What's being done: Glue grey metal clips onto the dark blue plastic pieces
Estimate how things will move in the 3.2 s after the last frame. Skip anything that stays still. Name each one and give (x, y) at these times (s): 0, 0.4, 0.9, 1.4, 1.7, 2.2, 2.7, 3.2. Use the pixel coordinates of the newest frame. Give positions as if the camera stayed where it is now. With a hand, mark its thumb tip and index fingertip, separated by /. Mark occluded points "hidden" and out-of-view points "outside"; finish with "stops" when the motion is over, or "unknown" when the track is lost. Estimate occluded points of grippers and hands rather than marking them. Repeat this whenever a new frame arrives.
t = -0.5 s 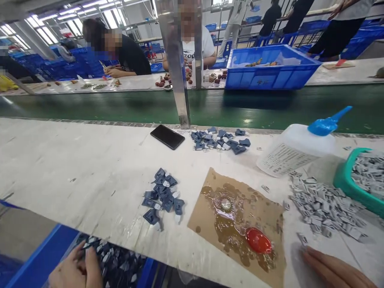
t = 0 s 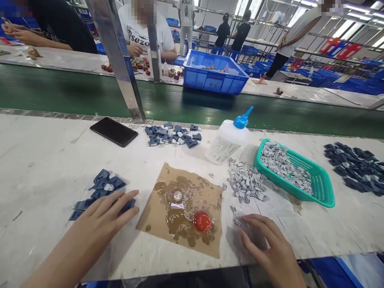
dark blue plastic piece with pale tip: (127, 207) (131, 220) (142, 251) (131, 271) (133, 267) (160, 262) (167, 264) (170, 261)
small grey metal clip: (238, 222) (237, 225) (233, 225) (203, 226) (202, 227) (212, 219) (202, 226) (197, 247)
right hand: (244, 230)/(244, 220) (243, 231)/(240, 226) (239, 232)/(238, 227) (209, 224)/(205, 225) (209, 226)/(206, 226) (215, 221)/(213, 220) (211, 226)/(208, 226) (207, 247)/(203, 246)

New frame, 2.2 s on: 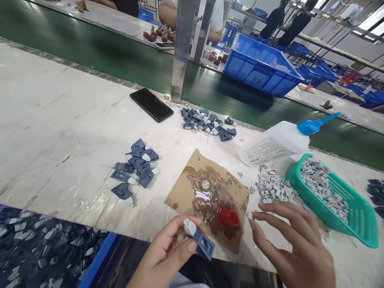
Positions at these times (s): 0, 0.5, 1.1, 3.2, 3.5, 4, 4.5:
small grey metal clip: (250, 216) (236, 218) (235, 238) hidden hidden hidden hidden
left hand: (198, 238)/(200, 223) (206, 242)/(208, 232) (209, 241)/(212, 230) (44, 230)/(38, 222) (112, 210)/(125, 195) unknown
right hand: (253, 219)/(252, 217) (245, 222)/(243, 221) (245, 241)/(244, 239) unknown

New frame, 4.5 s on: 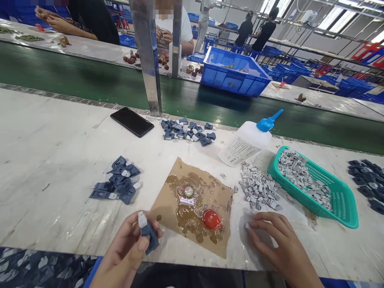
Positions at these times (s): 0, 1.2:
small grey metal clip: (247, 226) (215, 222)
right hand: (253, 229)/(253, 227) (220, 221)/(218, 223)

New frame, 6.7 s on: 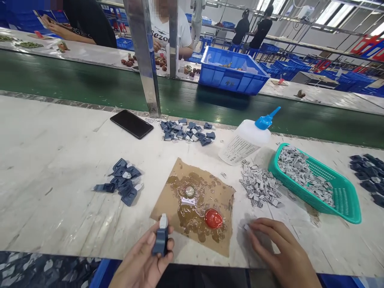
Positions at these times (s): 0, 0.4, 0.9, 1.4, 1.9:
dark blue plastic piece with pale tip: (161, 238) (158, 244) (145, 254) (143, 257) (147, 249)
small grey metal clip: (247, 227) (244, 228) (218, 222) (215, 218) (214, 223)
left hand: (165, 231)/(164, 220) (162, 236)/(165, 226) (144, 251)/(156, 227) (141, 255)/(149, 238) (146, 252)/(153, 232)
right hand: (254, 233)/(252, 228) (250, 238)/(249, 231) (224, 221)/(221, 222) (222, 218)/(217, 219) (221, 220)/(216, 222)

